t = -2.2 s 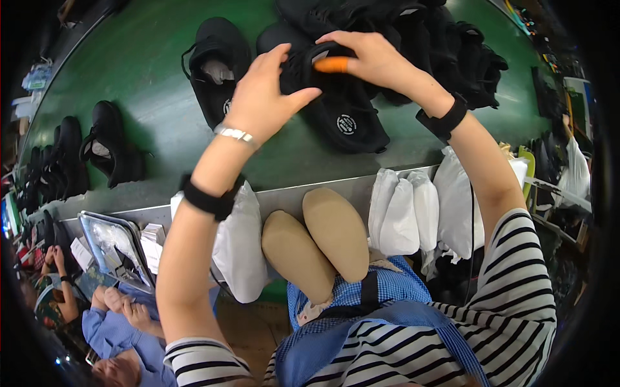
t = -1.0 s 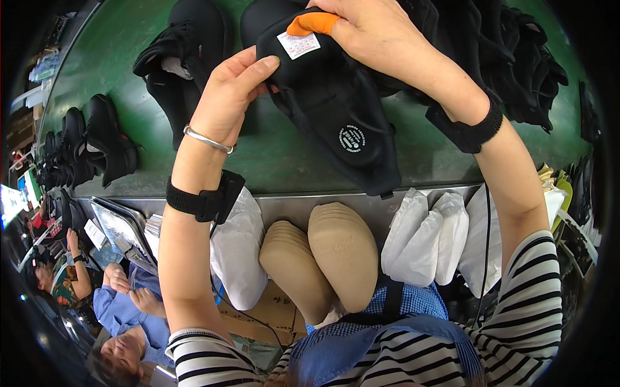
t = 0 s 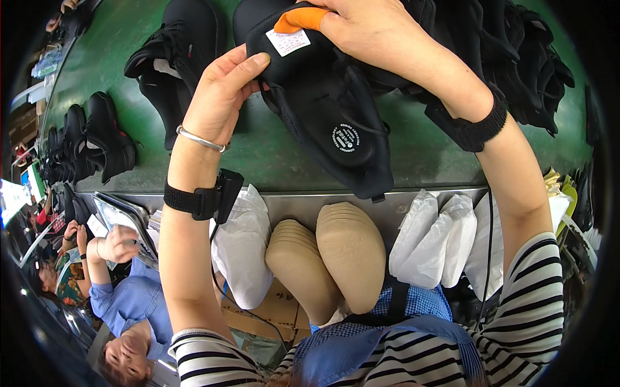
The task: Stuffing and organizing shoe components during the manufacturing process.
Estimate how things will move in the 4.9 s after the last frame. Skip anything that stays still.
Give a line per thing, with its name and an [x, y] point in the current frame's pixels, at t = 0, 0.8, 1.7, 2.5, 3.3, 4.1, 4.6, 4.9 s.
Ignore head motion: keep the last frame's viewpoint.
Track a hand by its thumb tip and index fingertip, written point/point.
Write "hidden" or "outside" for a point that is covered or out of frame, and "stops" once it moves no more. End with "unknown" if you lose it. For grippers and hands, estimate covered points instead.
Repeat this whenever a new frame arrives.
black sneaker with white tongue label: [317, 99] [229, 113] [169, 149] [459, 86] stops
black sneaker: hidden hidden hidden outside outside [530, 82] [482, 89] [466, 63]
left hand: [260, 58]/[275, 50] [95, 68]/[124, 45] [83, 139]/[100, 115] [159, 72]/[133, 74] [330, 106]/[283, 42] [481, 140]/[474, 104] [451, 97]/[445, 66] [448, 77]/[438, 52]
right hand: [304, 13]/[315, 16] [100, 16]/[108, 7] [75, 118]/[86, 109] [275, 91]/[265, 56] [412, 101]/[416, 45] [536, 148]/[543, 121] [456, 336]/[472, 322] [402, 344]/[405, 339]

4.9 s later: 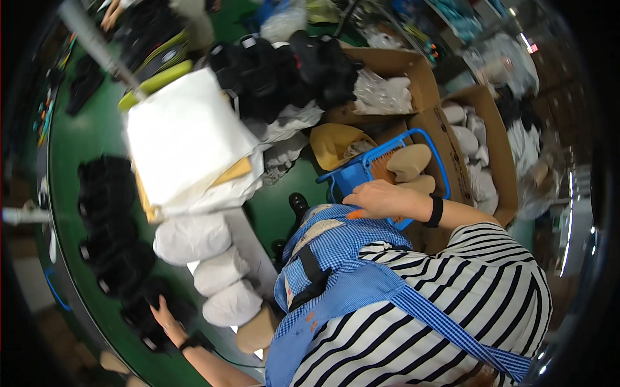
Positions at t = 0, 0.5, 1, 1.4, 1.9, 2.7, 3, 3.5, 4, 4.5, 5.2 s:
black sneaker: [147, 305] [148, 311] [146, 319] [143, 325] [140, 336] [154, 327] [163, 355] [165, 355] [157, 350] [183, 366] [183, 366]
black sneaker: [126, 271] [126, 271] [126, 271] [126, 271] [119, 299] [140, 300] [140, 292] [136, 293] [135, 301] [165, 342] [165, 342]
black sneaker: [108, 242] [108, 242] [108, 242] [108, 242] [114, 264] [125, 273] [116, 260] [111, 264] [108, 260] [135, 309] [135, 309]
left hand: [160, 295]/[153, 295] [160, 297]/[159, 309] [169, 295]/[168, 307] [172, 299]/[172, 309] [152, 331]/[157, 336] [183, 308]/[179, 314] [170, 296]/[170, 303] [169, 296]/[170, 304] [167, 311]/[168, 317] [141, 286]/[155, 287] [263, 132]/[267, 115]
right hand: [352, 219]/[352, 204] [335, 164]/[328, 153] [140, 272]/[124, 270] [118, 265]/[113, 255] [88, 266]/[87, 261] [144, 282]/[137, 270] [132, 267]/[121, 252] [129, 267]/[120, 253] [135, 281]/[124, 266] [148, 292]/[122, 302] [323, 109]/[320, 91]

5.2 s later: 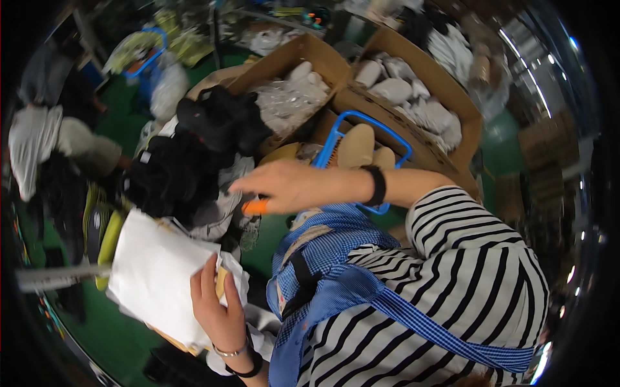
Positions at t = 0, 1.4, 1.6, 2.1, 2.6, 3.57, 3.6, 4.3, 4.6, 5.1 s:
stack of white paper-wrapped shoe stuffers: hidden [380, 95] [372, 98] [384, 105] [385, 106] [243, 257] [243, 277] [250, 314] [249, 307] [349, 367]
stack of white paper-wrapped shoe stuffers: hidden [438, 109] [438, 109] [429, 113] [449, 120] [220, 168] [210, 185] [181, 243] [178, 214] [229, 332]
left hand: [223, 276]/[213, 258] [391, 98]/[376, 88] [385, 98]/[366, 86] [390, 106]/[383, 84] [396, 106]/[380, 81] [252, 311]/[228, 269] [252, 338]/[225, 293] [276, 360]/[241, 337] [266, 351]/[246, 336] [386, 386]/[362, 382]
right hand: [251, 210]/[235, 190] [398, 94]/[391, 101] [418, 100]/[425, 96] [429, 124]/[440, 124] [452, 128]/[454, 130] [293, 157]/[268, 158] [278, 173]/[253, 174] [228, 211]/[208, 216] [212, 172]/[199, 183] [229, 304]/[219, 306]

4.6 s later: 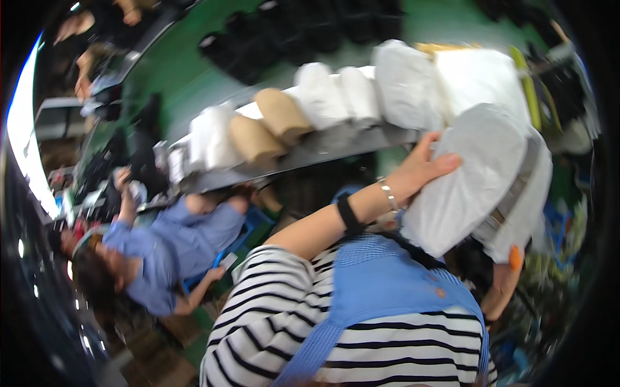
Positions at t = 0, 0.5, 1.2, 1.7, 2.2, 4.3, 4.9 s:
black sneaker: [254, 39] [254, 39] [254, 39] [254, 39] [254, 39] [236, 50] [286, 26]
stack of white paper-wrapped shoe stuffers: [465, 179] [288, 149] [197, 148] [201, 152] [200, 154] [187, 128] [187, 128]
stack of white paper-wrapped shoe stuffers: [518, 198] [428, 112] [195, 127] [189, 140] [200, 141] [211, 115] [211, 115]
single white paper-wrapped shoe stuffer: hidden hidden hidden hidden hidden [361, 30] [320, 29]
left hand: [457, 160]/[448, 140] [248, 156]/[268, 133] [179, 146]/[195, 141] [184, 155]/[197, 152] [188, 162]/[187, 162] [237, 63]/[222, 68] [281, 37]/[269, 39]
right hand: [512, 251]/[514, 232] [474, 166]/[469, 146] [212, 136]/[225, 112] [214, 173]/[206, 133] [234, 172]/[210, 141] [378, 52]/[383, 26] [343, 42]/[343, 16]

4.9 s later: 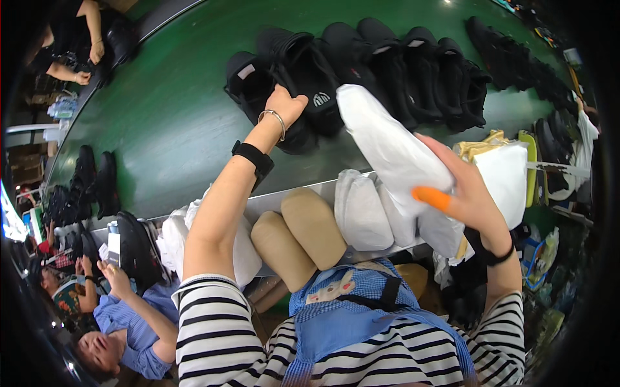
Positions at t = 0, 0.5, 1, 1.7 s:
black sneaker: [305, 79] [315, 89] [299, 90] [294, 96]
single white paper-wrapped shoe stuffer: [392, 150] [376, 113] [359, 107] [311, 96]
left hand: [303, 101]/[281, 94] [322, 92]/[294, 56] [293, 80]/[292, 67] [275, 74]/[283, 68]
right hand: [425, 192]/[427, 140] [413, 119]/[397, 107] [384, 84]/[373, 97] [320, 109]/[324, 80]

